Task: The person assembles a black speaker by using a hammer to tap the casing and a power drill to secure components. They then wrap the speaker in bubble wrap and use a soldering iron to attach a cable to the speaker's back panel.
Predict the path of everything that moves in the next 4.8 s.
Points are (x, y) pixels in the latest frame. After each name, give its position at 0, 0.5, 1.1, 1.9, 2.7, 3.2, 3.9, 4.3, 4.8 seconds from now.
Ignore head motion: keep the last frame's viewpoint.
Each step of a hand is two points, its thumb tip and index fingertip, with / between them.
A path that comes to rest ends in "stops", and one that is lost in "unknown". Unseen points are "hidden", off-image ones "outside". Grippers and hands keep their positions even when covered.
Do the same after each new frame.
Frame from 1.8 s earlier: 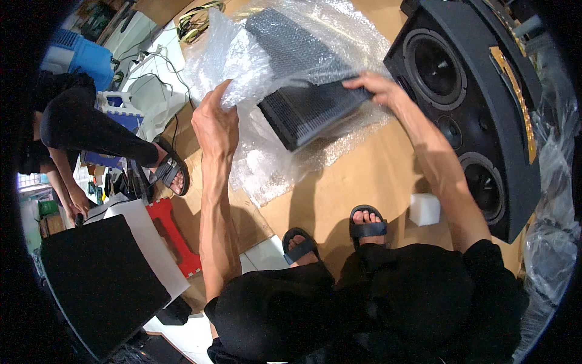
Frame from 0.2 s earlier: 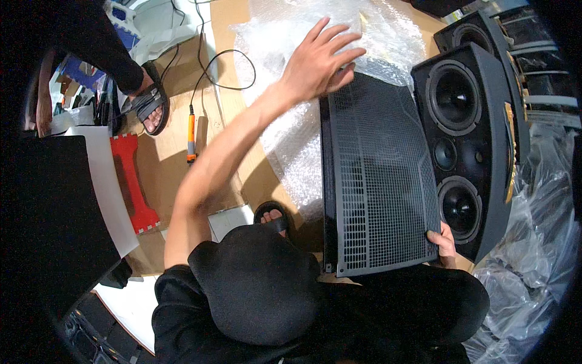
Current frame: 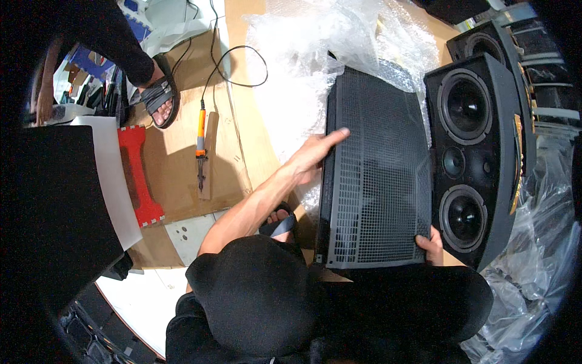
black mesh speaker grilles: (378, 173) (377, 147) (348, 143) (258, 161) (274, 203) (300, 208) (284, 87) (345, 110) (343, 113)
clear bubble wrap sheet: (305, 77) (305, 77) (305, 77) (305, 77) (344, 68) (324, 75) (367, 122) (281, 135) (281, 135)
left hand: (346, 138)/(343, 143) (362, 164)/(356, 141) (343, 120)/(330, 107) (335, 154)/(306, 111) (257, 291)/(223, 245) (285, 304)/(253, 253) unknown
right hand: (415, 238)/(412, 222) (396, 220)/(390, 217) (367, 215)/(363, 212) (300, 241)/(283, 236) (343, 37)/(337, 31) (351, 74)/(344, 64) (383, 129)/(407, 104) (393, 113)/(398, 93) (379, 124)/(384, 118)

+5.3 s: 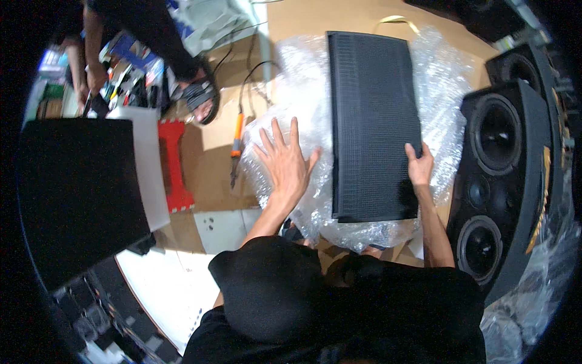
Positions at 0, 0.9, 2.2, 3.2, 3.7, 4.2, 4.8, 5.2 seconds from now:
black mesh speaker grilles: (375, 127) (378, 155) stops
orange corded soldering iron: (237, 144) (237, 144) (435, 174) (379, 234) (377, 237) (373, 239) (372, 237) (369, 246)
left hand: (317, 153)/(290, 119) (353, 187)/(338, 160) (341, 190)/(339, 167) stops
right hand: (408, 146)/(416, 141) (246, 123)/(261, 133) (427, 165)/(443, 162) (386, 246)/(379, 231) (384, 252)/(375, 237) (387, 252)/(371, 240) (384, 250)/(366, 235) (382, 258)/(366, 245)

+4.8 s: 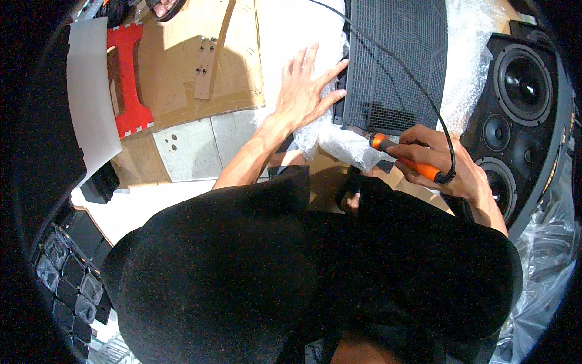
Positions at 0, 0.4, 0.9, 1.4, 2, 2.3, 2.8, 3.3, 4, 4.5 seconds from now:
orange corded soldering iron: (400, 153) (392, 165) (408, 150) (476, 144) (479, 168) (472, 164) stops
right hand: (411, 173)/(392, 148) (406, 183)/(388, 163) (414, 160)/(407, 146) (477, 146)/(474, 137) (476, 172)/(478, 164) (470, 170)/(471, 161) (461, 175)/(465, 158) stops

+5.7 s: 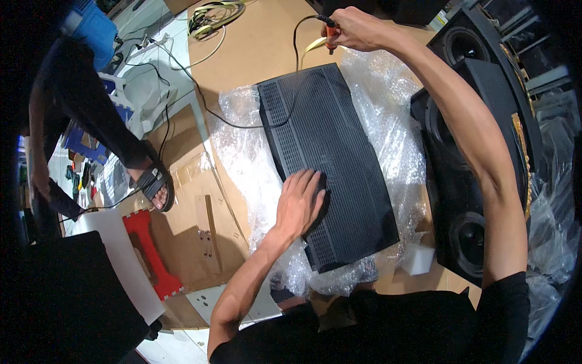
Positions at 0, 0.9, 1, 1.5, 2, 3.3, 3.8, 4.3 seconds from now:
orange corded soldering iron: (331, 35) (338, 38) (337, 39) (341, 40) (339, 37) (340, 37) (340, 42) (328, 29)
left hand: (321, 192)/(317, 175) (239, 103)/(236, 106) (239, 104)/(236, 106) (239, 104)/(234, 107) (240, 106)/(236, 108) (238, 107)/(235, 110) (238, 109)/(235, 110) (230, 108)/(228, 111)
right hand: (326, 41)/(332, 36) (332, 40)/(339, 38) (333, 40)/(339, 39) (335, 41)/(340, 37) (337, 35)/(341, 45) (339, 35)/(344, 45) (338, 43)/(343, 44) (331, 25)/(336, 32)

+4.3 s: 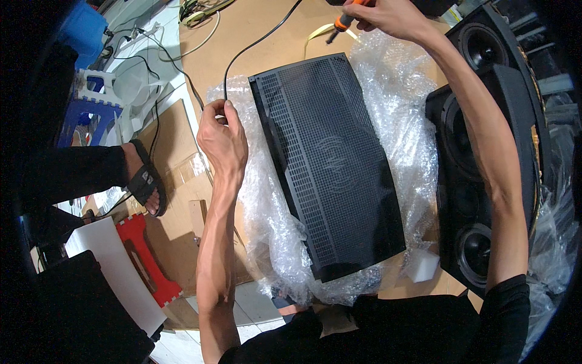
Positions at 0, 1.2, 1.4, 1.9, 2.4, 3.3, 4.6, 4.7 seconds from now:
orange corded soldering iron: (347, 15) (353, 37) (363, 30) (354, 36) (343, 32) (355, 28) (306, 27) (289, 32)
left hand: (229, 105)/(227, 106) (239, 107)/(236, 109) (239, 107)/(236, 109) (240, 108)/(237, 109) (239, 109)/(236, 111) (239, 107)/(236, 108) (238, 96)/(239, 98) (239, 93)/(241, 96)
right hand: (352, 10)/(356, 19) (344, 39)/(357, 41) (352, 25)/(364, 34) (349, 41)/(358, 42) (346, 40)/(348, 37) (355, 33)/(358, 36) (314, 11)/(316, 26) (293, 21)/(295, 35)

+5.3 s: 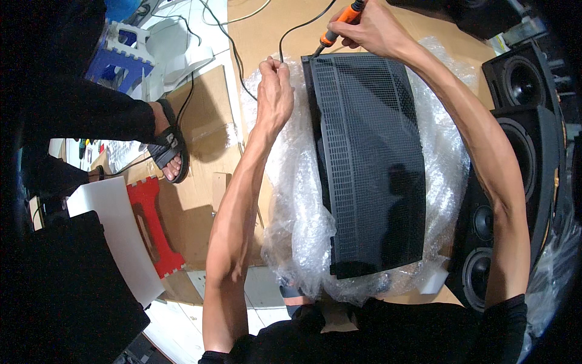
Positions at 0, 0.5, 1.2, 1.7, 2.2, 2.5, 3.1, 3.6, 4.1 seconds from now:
orange corded soldering iron: (338, 25) (323, 39) (325, 32) (326, 30) (323, 32) (323, 32) (336, 27) (479, 110) (536, 238)
left hand: (284, 64)/(282, 69) (282, 65)/(279, 70) (283, 69)/(281, 71) (284, 69)/(282, 72) (284, 70)/(283, 72) (284, 69)/(282, 72) (285, 71)/(281, 71) (286, 87)/(282, 85) (335, 172)/(313, 151)
right hand: (334, 25)/(337, 33) (322, 45)/(330, 45) (325, 36)/(331, 40) (325, 29)/(330, 37) (325, 37)/(329, 35) (325, 37)/(332, 36) (341, 19)/(343, 26) (449, 81)/(465, 88) (544, 210)/(546, 212)

